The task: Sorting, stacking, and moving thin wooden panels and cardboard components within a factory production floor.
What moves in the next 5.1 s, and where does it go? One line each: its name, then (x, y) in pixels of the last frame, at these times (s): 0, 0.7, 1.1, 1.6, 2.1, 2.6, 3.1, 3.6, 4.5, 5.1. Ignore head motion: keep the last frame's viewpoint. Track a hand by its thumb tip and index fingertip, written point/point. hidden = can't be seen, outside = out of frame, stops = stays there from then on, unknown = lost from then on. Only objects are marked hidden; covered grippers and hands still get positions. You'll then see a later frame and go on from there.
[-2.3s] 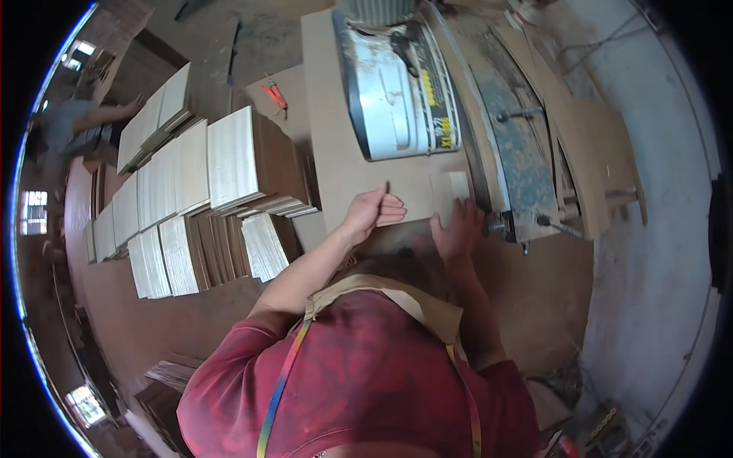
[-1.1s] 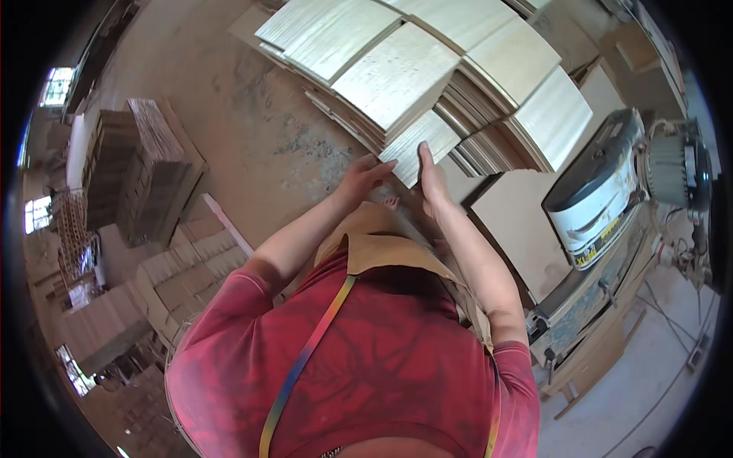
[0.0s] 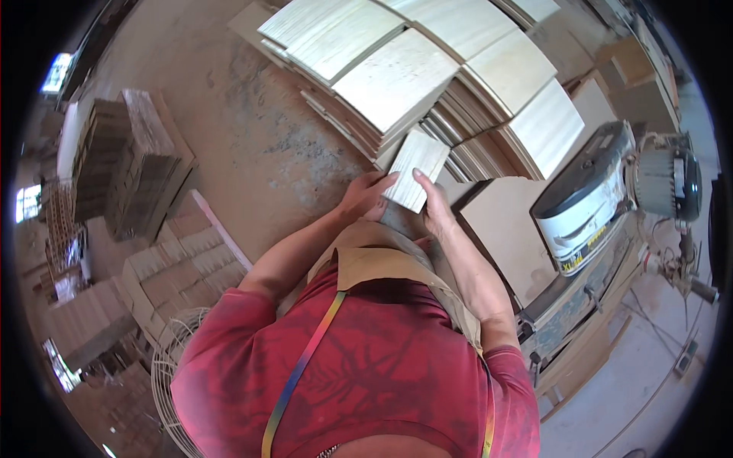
stack of small wooden panels: (416, 169) (471, 241) (475, 216) (495, 222) (476, 204) (470, 205) (459, 199) (467, 204) (460, 195) (462, 200)
thin wooden panel: hidden hidden hidden hidden (488, 221) (503, 244) (505, 248) hidden hidden hidden
left hand: (393, 185)/(391, 189) (459, 221)/(481, 195) (468, 190)/(476, 170) (490, 205)/(495, 187) (477, 174)/(482, 165) (465, 176)/(473, 160) (456, 171)/(467, 153) (471, 173)/(474, 157) (466, 168)/(467, 155) (470, 168)/(467, 160)
right hand: (418, 174)/(411, 176) (470, 249)/(464, 238) (470, 226)/(484, 221) (469, 239)/(501, 240) (464, 235)/(488, 230) (468, 253)/(492, 252) (498, 240)/(515, 242) (444, 217)/(484, 215) (496, 228)/(516, 235) (462, 260)/(489, 264)

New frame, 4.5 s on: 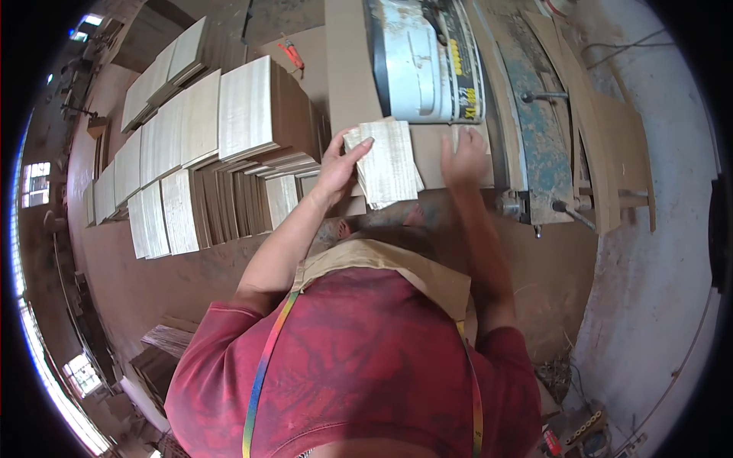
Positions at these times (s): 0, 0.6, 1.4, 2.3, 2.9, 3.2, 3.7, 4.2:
thin wooden panel: hidden hidden hidden hidden (464, 174) (464, 146) hidden hidden
thin wooden panel: hidden hidden hidden hidden hidden hidden (412, 164) (466, 139)
left hand: (366, 142)/(361, 131) (369, 137)/(366, 133) (373, 139)/(371, 137) (375, 141)/(373, 131) (360, 162)/(358, 143) (356, 164)/(352, 142) (380, 154)/(372, 133) (365, 162)/(362, 139)
right hand: (445, 144)/(462, 128) (452, 193)/(473, 171) (422, 199)/(443, 169) (400, 195)/(416, 166) (443, 198)/(457, 179) (447, 161)/(458, 149) (406, 197)/(425, 166) (451, 149)/(468, 137)

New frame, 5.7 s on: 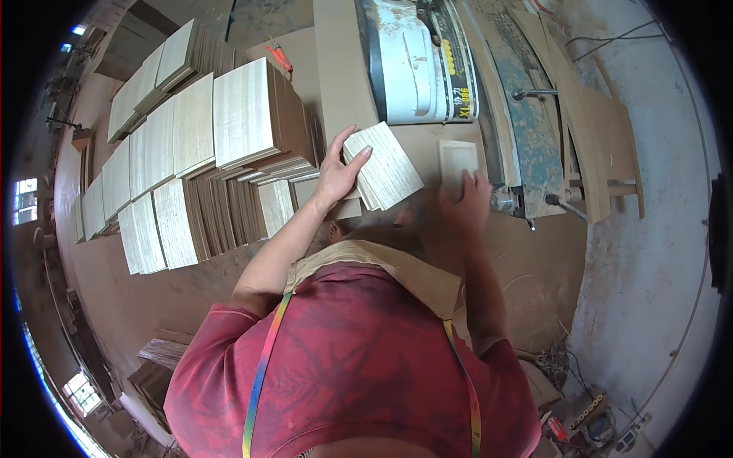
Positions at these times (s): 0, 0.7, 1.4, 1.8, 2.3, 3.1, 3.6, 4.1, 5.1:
thin wooden panel: hidden hidden hidden hidden hidden (446, 164) (459, 135) hidden hidden
left hand: (367, 157)/(354, 133) (372, 152)/(361, 134) (360, 158)/(356, 135) (362, 141)/(359, 124) (353, 163)/(348, 134) (358, 155)/(351, 132) (361, 150)/(350, 132) (356, 157)/(348, 135) (361, 167)/(355, 135)
right hand: (437, 196)/(458, 175) (384, 182)/(396, 157) (442, 151)/(456, 139) (372, 183)/(392, 149) (443, 177)/(461, 159) (430, 187)/(447, 166) (387, 163)/(401, 140) (443, 174)/(457, 158) (448, 168)/(463, 152)

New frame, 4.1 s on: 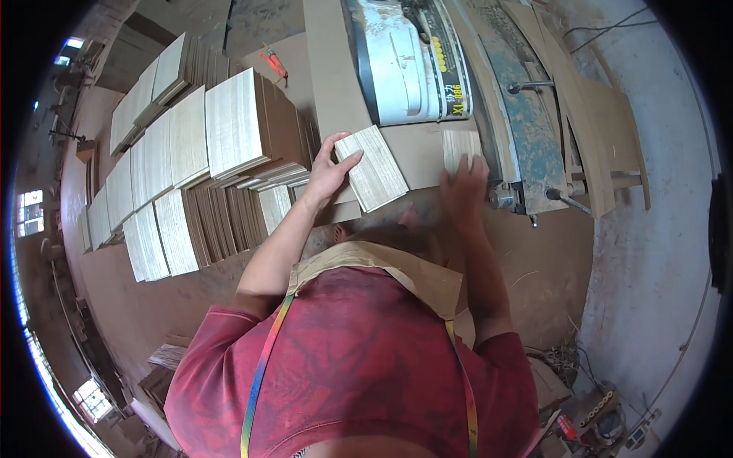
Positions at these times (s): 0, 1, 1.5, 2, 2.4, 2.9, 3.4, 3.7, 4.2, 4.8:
stack of small wooden panels: (371, 168) (376, 167) (397, 161) (380, 168) (382, 164) (378, 169) (383, 171) (382, 170) (378, 169) (380, 164)
thin wooden panel: hidden (464, 145) (475, 125) hidden hidden hidden hidden hidden hidden hidden
thin wooden panel: hidden hidden hidden (469, 153) (466, 129) hidden hidden hidden hidden hidden
thin wooden panel: hidden hidden hidden hidden hidden hidden (425, 161) (467, 139) hidden hidden
thin wooden panel: hidden hidden hidden hidden hidden hidden hidden hidden (414, 159) (465, 125)
left hand: (359, 160)/(349, 138) (363, 169)/(357, 137) (387, 157)/(376, 135) (361, 169)/(355, 140) (371, 162)/(360, 137) (363, 169)/(357, 143) (377, 161)/(365, 142) (367, 169)/(360, 146) (372, 157)/(359, 138) (370, 156)/(358, 136)
right hand: (446, 172)/(459, 156) (451, 166)/(465, 149) (397, 179)/(413, 150) (448, 177)/(468, 159) (387, 175)/(403, 145) (451, 157)/(466, 139) (416, 188)/(435, 160) (452, 157)/(467, 141) (406, 186)/(426, 157) (397, 166)/(411, 143)

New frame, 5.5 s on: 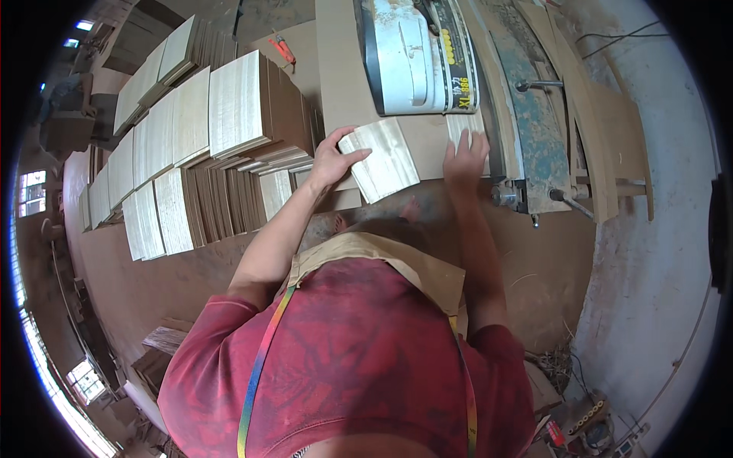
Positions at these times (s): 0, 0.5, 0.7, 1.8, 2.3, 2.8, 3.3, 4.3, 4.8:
thin wooden panel: hidden (427, 159) (467, 138) hidden hidden hidden hidden hidden hidden
thin wooden panel: hidden hidden hidden hidden hidden (402, 161) (464, 131) hidden hidden
thin wooden panel: hidden hidden hidden hidden hidden hidden hidden (388, 153) (470, 142)
right hand: (449, 142)/(464, 127) (414, 187)/(432, 161) (453, 164)/(467, 148) (416, 145)/(431, 127) (451, 168)/(471, 152) (394, 188)/(410, 163) (440, 144)/(454, 130) (393, 174)/(406, 149) (457, 167)/(467, 151)

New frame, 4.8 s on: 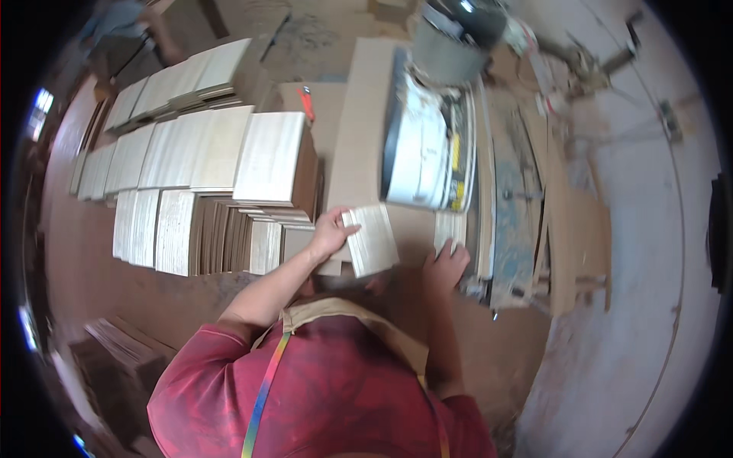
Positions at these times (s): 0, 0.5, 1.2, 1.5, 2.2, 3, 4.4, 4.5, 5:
stack of small wooden panels: (370, 239) (416, 250) (375, 238) (374, 238) (377, 241) (369, 246) (376, 241) (381, 238) (449, 225)
thin wooden panel: (450, 232) (485, 245) hidden hidden hidden hidden hidden hidden hidden
thin wooden panel: hidden hidden (390, 232) (453, 247) hidden hidden hidden hidden hidden
thin wooden panel: hidden hidden hidden hidden (404, 238) (455, 215) hidden hidden hidden
left hand: (355, 227)/(353, 210) (401, 242)/(394, 228) (366, 221)/(362, 207) (357, 226)/(355, 211) (369, 223)/(367, 213) (365, 223)/(363, 218) (363, 216)/(362, 212) (372, 214)/(371, 212) (373, 243)/(375, 245)
right hand: (432, 253)/(446, 240) (468, 272)/(483, 260) (382, 257)/(401, 230) (432, 268)/(453, 252) (395, 264)/(417, 243) (386, 265)/(403, 244) (415, 220)/(441, 207) (388, 249)/(413, 227) (430, 244)/(447, 233)

